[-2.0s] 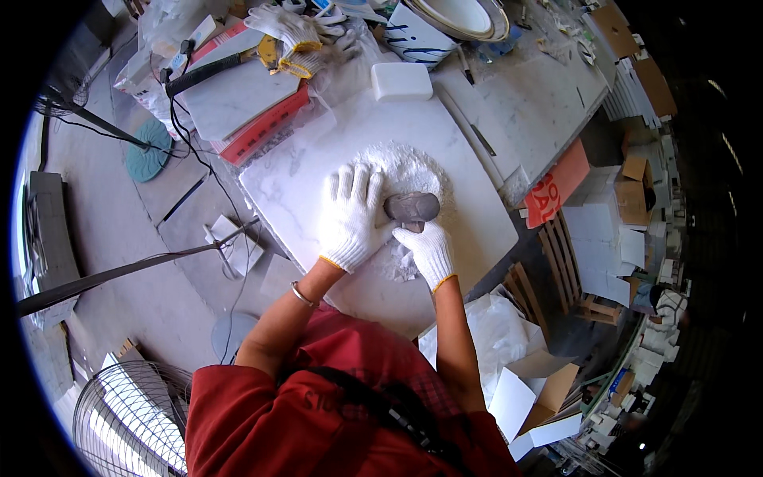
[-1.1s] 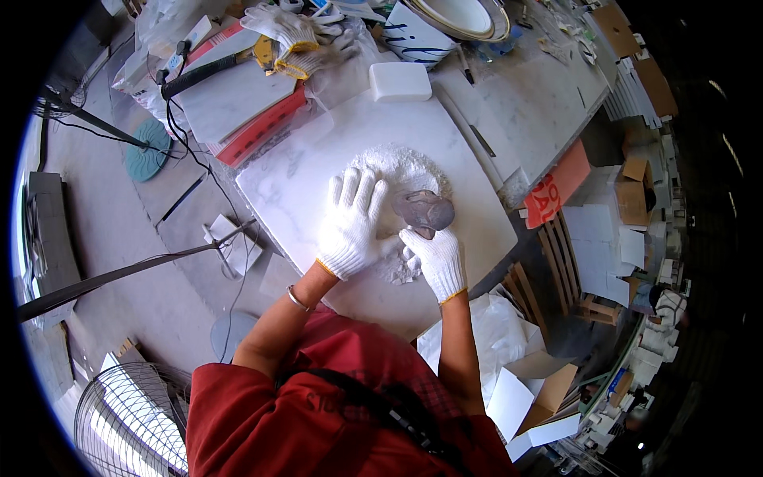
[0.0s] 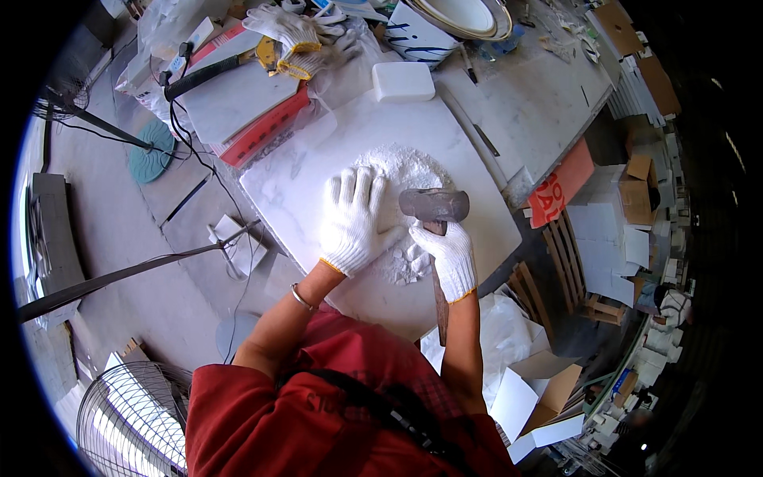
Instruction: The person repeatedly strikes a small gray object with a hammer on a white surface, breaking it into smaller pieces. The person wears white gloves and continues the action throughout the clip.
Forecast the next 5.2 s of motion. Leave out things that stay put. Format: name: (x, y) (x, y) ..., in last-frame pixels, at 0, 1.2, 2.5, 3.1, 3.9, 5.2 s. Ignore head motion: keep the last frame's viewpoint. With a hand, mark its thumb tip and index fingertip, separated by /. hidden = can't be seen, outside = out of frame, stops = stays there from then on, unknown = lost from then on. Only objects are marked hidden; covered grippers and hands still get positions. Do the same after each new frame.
steel-headed hammer with wooden handle: (434, 210) (441, 220) (410, 213) (423, 214) (421, 221) (399, 222)
right hand: (410, 228)/(417, 215) (414, 235)/(417, 230) (392, 231)/(398, 233) (402, 232)/(407, 227) (402, 239)/(412, 232) (388, 240)/(400, 235)

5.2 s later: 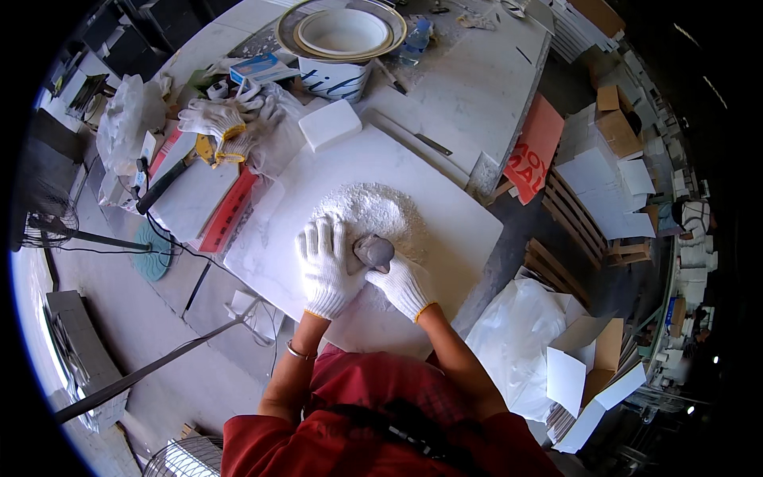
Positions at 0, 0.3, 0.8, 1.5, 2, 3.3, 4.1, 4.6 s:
steel-headed hammer with wooden handle: (374, 253) (365, 253) (349, 239) (348, 232) hidden (358, 242) (398, 242) (407, 244)
left hand: (363, 264)/(342, 222) (351, 245)/(347, 205) (375, 192)/(380, 164) (402, 226)/(406, 214) (401, 234)/(397, 221) (393, 230)/(391, 221) (352, 266)/(337, 219) (374, 266)/(355, 219)
right hand: (369, 272)/(380, 264) (363, 265)/(375, 261) (358, 257)/(364, 254) (365, 249)/(371, 241) (355, 242)/(360, 223) (364, 252)/(371, 249) (384, 258)/(400, 256) (387, 260)/(396, 255)

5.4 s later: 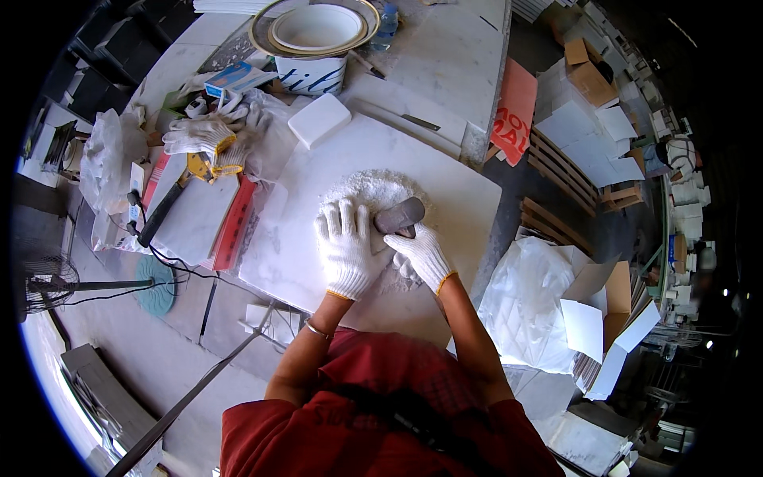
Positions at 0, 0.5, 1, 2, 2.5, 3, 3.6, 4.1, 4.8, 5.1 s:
steel-headed hammer with wooden handle: (401, 218) (400, 219) (399, 221) (396, 225) (397, 228) (394, 230) (397, 228) (397, 231) (400, 219) (391, 234)

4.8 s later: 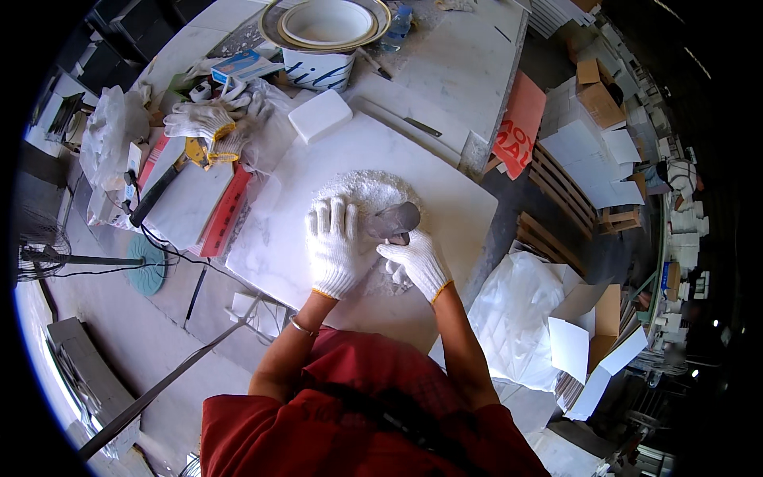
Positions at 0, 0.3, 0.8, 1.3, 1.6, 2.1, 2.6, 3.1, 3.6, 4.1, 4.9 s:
steel-headed hammer with wooden handle: (392, 223) (382, 237) (385, 236) (393, 237) (387, 228) (386, 226) (387, 232) (384, 232) (390, 235) (372, 231) (378, 222)
left hand: (376, 245)/(354, 208) (372, 242)/(353, 207) (370, 244)/(352, 207) (371, 242)/(352, 208) (369, 240)/(353, 209) (372, 242)/(352, 207) (370, 243)/(351, 208) (347, 209)/(327, 180) (387, 223)/(380, 188) (370, 211)/(374, 196) (362, 252)/(345, 213)
right hand: (380, 249)/(386, 246) (378, 253)/(389, 247) (379, 253)/(391, 247) (378, 253)/(389, 251) (370, 252)/(380, 252) (372, 250)/(379, 250) (372, 255)/(380, 259) (370, 252)/(385, 246) (371, 254)/(385, 253) (362, 252)/(376, 245) (367, 245)/(379, 240)

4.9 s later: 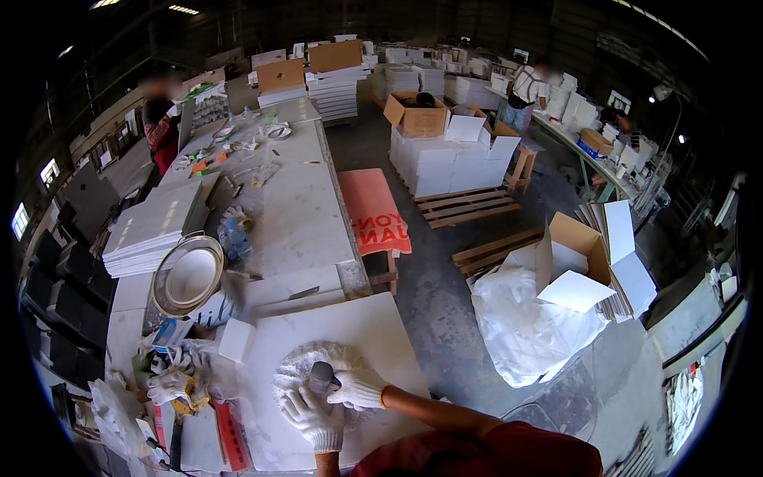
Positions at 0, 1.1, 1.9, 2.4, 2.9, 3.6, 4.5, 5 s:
steel-headed hammer with wooden handle: (322, 378) (335, 370) (332, 384) (334, 385) (335, 386) (333, 373) stops

